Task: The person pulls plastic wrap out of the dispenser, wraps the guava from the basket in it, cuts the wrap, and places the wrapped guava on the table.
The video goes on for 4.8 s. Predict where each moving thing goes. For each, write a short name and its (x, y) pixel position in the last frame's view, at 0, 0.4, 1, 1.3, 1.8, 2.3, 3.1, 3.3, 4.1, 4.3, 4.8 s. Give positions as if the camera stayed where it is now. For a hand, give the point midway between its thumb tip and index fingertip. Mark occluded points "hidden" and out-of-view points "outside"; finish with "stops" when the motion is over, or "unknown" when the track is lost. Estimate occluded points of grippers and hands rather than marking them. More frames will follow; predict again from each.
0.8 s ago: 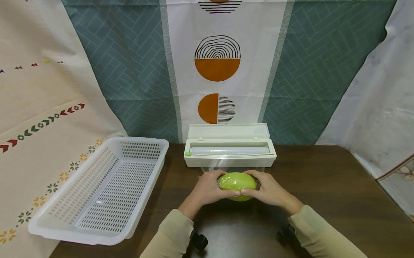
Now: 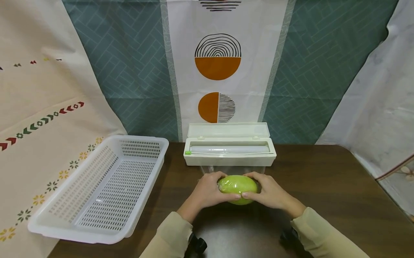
green guava in clear plastic wrap: (238, 189) (237, 185) (236, 184) (235, 183) (235, 181) (233, 180) (231, 178) (231, 180) (231, 184) stops
left hand: (233, 188) (232, 186) (232, 185) (231, 181) (228, 180) (227, 180) (226, 177) (222, 175) (201, 163) (196, 160) (186, 154)
right hand: (240, 186) (240, 182) (237, 187) (236, 186) (236, 183) (234, 181) (231, 178) (231, 175) (220, 161) (218, 157) (210, 153)

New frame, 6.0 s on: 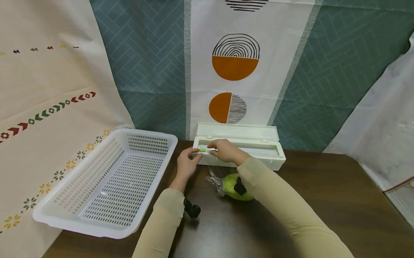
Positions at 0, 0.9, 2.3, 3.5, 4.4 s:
small green slide cutter: (202, 150) (202, 151) (208, 152) (209, 152) (212, 152)

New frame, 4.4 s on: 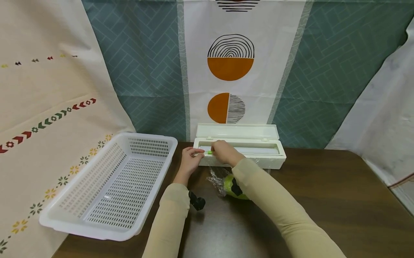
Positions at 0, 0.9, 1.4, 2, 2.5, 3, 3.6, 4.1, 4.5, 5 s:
left hand: (201, 154) (203, 153) (202, 153) (199, 149) stops

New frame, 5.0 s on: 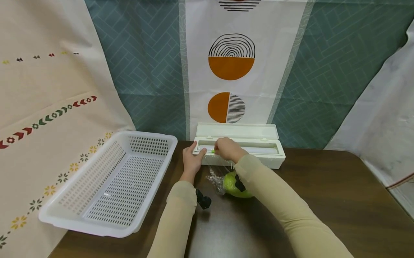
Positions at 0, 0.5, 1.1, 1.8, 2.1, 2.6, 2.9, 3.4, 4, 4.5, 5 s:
small green slide cutter: (213, 151) (215, 152) (216, 151) (217, 152) (218, 152) (219, 152) (219, 152) (221, 152) stops
right hand: (213, 153) (215, 153) (217, 154) (217, 154) (218, 154) (219, 153) (220, 154) (222, 155) (224, 154) stops

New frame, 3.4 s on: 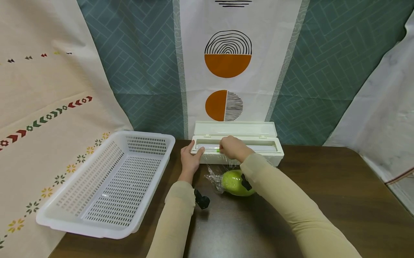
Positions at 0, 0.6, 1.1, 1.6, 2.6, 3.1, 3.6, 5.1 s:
small green slide cutter: (219, 150) (219, 150) (220, 151) (221, 151) (224, 151) (226, 150) (227, 150) (229, 151)
right hand: (220, 154) (222, 153) (223, 153) (223, 154) (226, 154) (226, 153) (227, 153) (230, 153)

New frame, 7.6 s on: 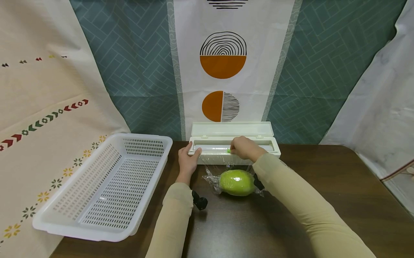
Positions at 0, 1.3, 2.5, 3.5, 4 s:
small green slide cutter: (229, 150) (231, 151) (233, 151) (236, 151) (238, 150)

